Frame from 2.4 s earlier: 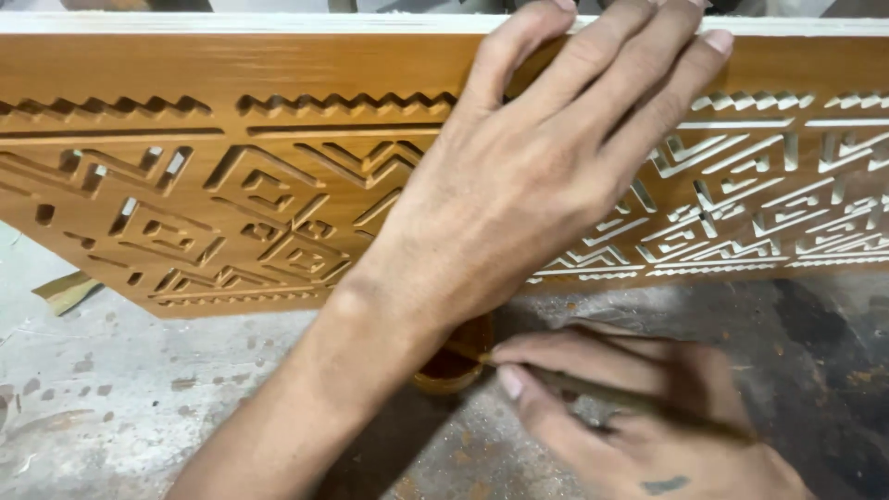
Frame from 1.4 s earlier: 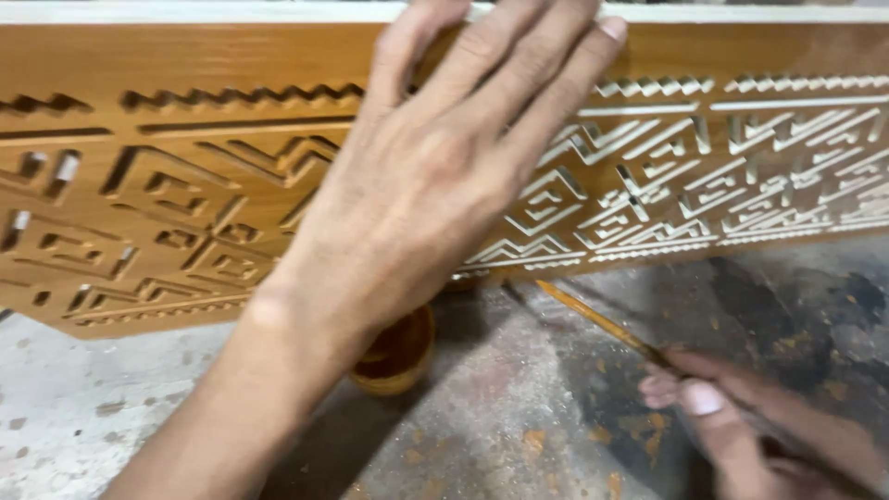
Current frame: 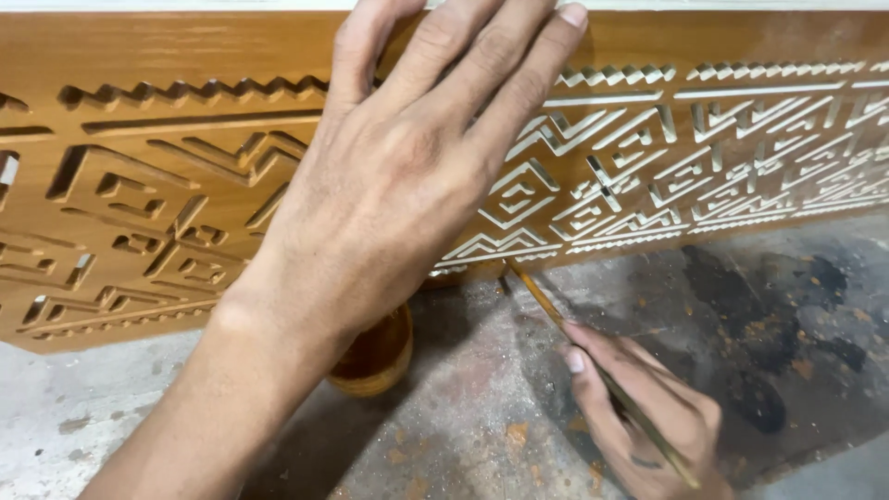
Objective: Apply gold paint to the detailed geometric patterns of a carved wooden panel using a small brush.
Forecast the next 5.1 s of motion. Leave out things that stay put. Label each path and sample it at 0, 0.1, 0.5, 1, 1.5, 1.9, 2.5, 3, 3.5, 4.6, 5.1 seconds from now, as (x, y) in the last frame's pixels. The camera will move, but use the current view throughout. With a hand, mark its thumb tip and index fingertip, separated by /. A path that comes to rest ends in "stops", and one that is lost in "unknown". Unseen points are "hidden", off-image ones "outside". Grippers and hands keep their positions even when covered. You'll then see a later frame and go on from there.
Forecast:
thin paintbrush: (594, 365) (586, 364) (593, 378) (605, 366) (589, 356) (596, 351) (570, 373) (562, 367) (549, 374) (555, 377) (580, 356)
left hand: (469, 126)/(542, 12) (464, 139)/(553, 9) (415, 122)/outside (463, 127)/outside (486, 177)/outside (489, 164)/outside (470, 144)/(527, 20) (459, 143)/(517, 33) (466, 148)/(511, 50) (463, 140)/(523, 51) (446, 120)/(508, 21)
right hand: (579, 361)/(582, 318) (569, 362)/(574, 318) (577, 373)/(583, 335) (587, 361)/(591, 324) (589, 365)/(583, 330) (584, 350)/(583, 320) (563, 391)/(557, 361) (526, 350)/(529, 309) (533, 365)/(528, 324) (535, 366)/(532, 331) (599, 384)/(599, 345)

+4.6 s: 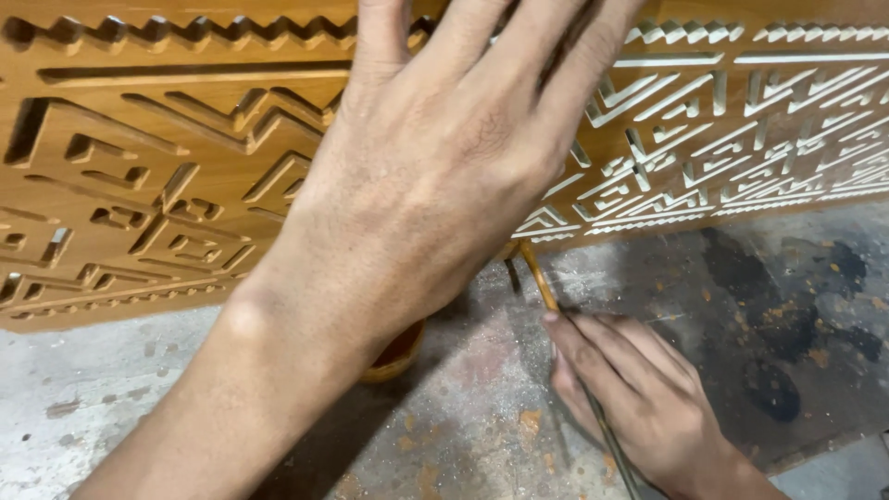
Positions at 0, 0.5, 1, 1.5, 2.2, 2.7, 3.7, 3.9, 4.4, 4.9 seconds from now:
thin paintbrush: (581, 372) (610, 352) (505, 361) (593, 298) (642, 365) (627, 348) (599, 360) (603, 353) (625, 353) (629, 357)
left hand: (502, 103)/outside (483, 77)/outside (524, 73)/outside (516, 76)/outside (500, 110)/outside (490, 99)/outside (501, 108)/outside (485, 106)/outside (486, 113)/outside (481, 122)/outside
right hand: (557, 359)/(557, 322) (632, 383)/(633, 341) (432, 376)/(428, 351) (562, 297)/(567, 285) (622, 358)/(622, 327) (591, 318)/(592, 285) (573, 348)/(575, 311) (577, 331)/(578, 299) (593, 327)/(591, 291) (597, 333)/(595, 297)

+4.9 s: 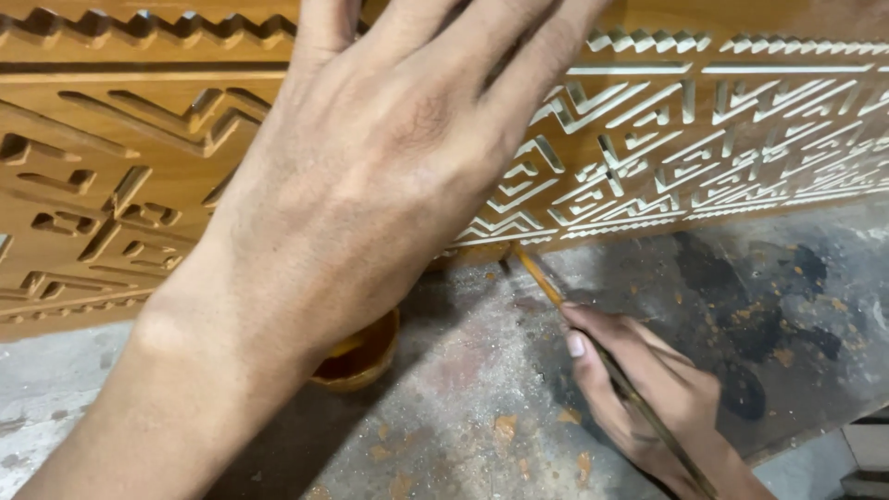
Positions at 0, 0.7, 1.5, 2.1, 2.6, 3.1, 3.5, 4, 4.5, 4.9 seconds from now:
thin paintbrush: (608, 364) (602, 362) (602, 372) (640, 334) (512, 351) (567, 312) (604, 332) (563, 371) (537, 387) (519, 392)
left hand: (453, 125)/outside (463, 128)/(546, 20) (446, 128)/(524, 60) (424, 136)/(501, 51) (454, 120)/outside (460, 117)/outside (464, 126)/outside (458, 137)/(532, 44) (430, 135)/(527, 28) (448, 140)/(532, 38)
right hand: (577, 339)/(575, 303) (569, 335)/(567, 304) (567, 353)/(565, 320) (620, 353)/(624, 315) (408, 365)/(413, 351) (526, 303)/(522, 298) (606, 340)/(605, 323) (515, 345)/(514, 320) (513, 368)/(502, 331) (496, 381)/(485, 336)

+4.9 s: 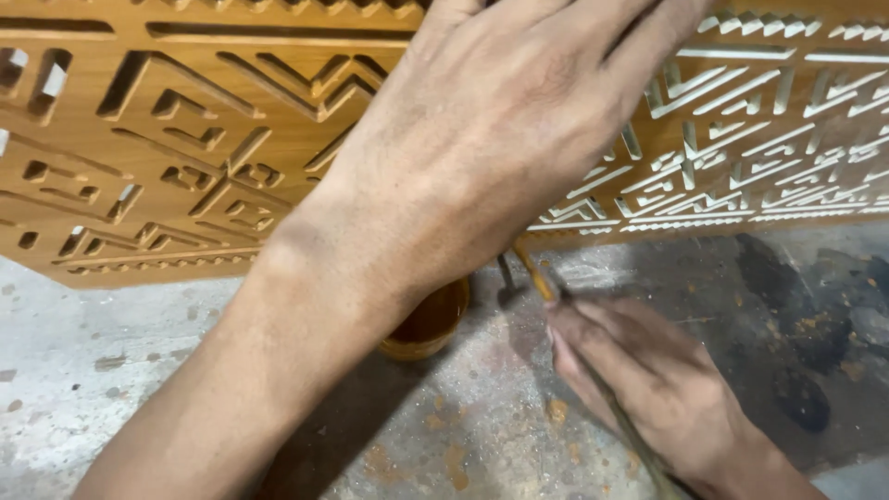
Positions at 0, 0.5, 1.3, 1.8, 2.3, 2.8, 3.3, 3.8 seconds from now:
thin paintbrush: (588, 367) (574, 368) (609, 373) (581, 363) (580, 368) (609, 375) (600, 365) (593, 373)
left hand: (550, 103)/outside (525, 80)/outside (518, 92)/(605, 38) (515, 80)/(605, 18) (500, 77)/(586, 33) (524, 86)/(596, 34) (514, 85)/(595, 40) (537, 89)/(606, 46)
right hand: (561, 355)/(555, 309) (546, 340)/(548, 314) (580, 366)/(579, 328) (564, 369)/(564, 321) (563, 369)/(556, 320) (592, 358)/(583, 330) (582, 358)/(575, 323) (575, 362)/(570, 329)

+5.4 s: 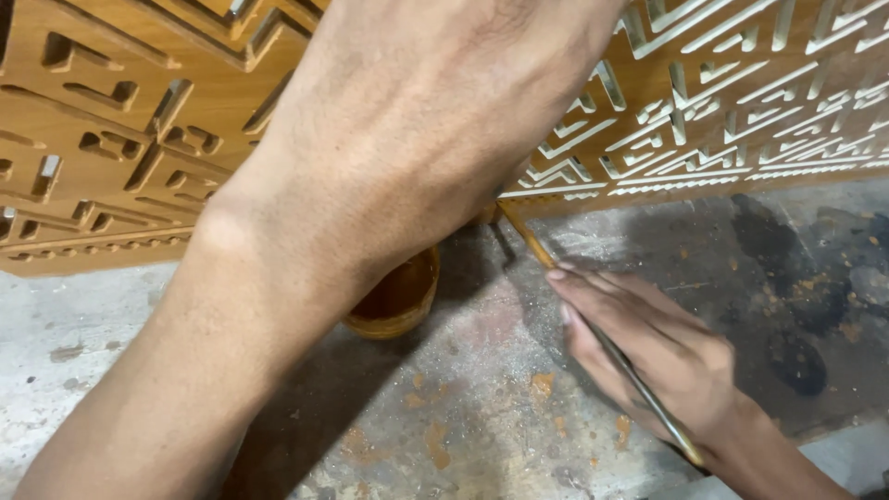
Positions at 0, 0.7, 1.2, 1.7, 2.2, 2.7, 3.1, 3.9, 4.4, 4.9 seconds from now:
thin paintbrush: (594, 331) (630, 304) (574, 254) (619, 244) (637, 258) (590, 344) (557, 330) (556, 343) (560, 349) (561, 341)
right hand: (569, 319)/(567, 286) (612, 326)/(589, 288) (462, 291)/(473, 261) (594, 243)/(584, 226) (644, 282)/(638, 249) (571, 321)/(557, 292) (535, 331)/(526, 286) (536, 335)/(527, 294) (535, 334)/(523, 290) (543, 325)/(537, 292)

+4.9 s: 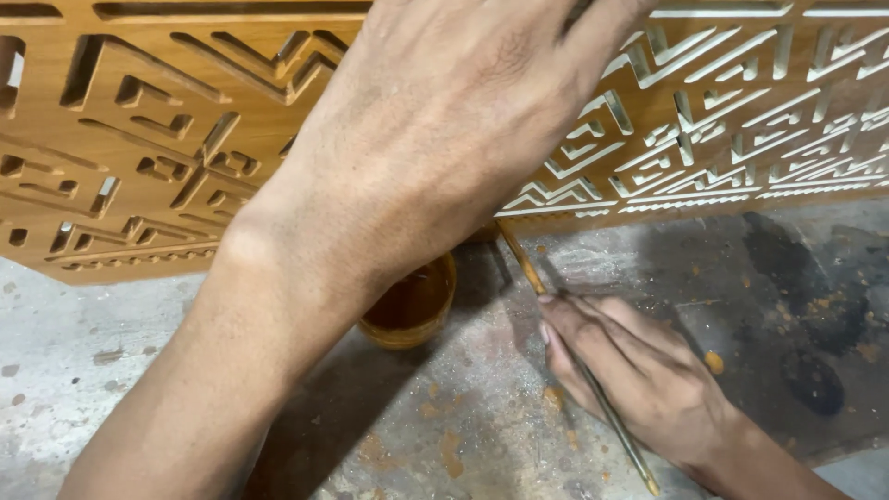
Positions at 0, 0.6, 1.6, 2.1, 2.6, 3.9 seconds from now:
thin paintbrush: (575, 356) (573, 354) (571, 350) (553, 346) (639, 340) (613, 326)
left hand: (507, 69)/outside (497, 46)/outside (510, 63)/outside unknown
right hand: (558, 340)/(552, 308) (555, 342)/(547, 313) (558, 348)/(547, 308) (532, 346)/(531, 298) (650, 397)/(647, 360) (570, 343)/(572, 320)

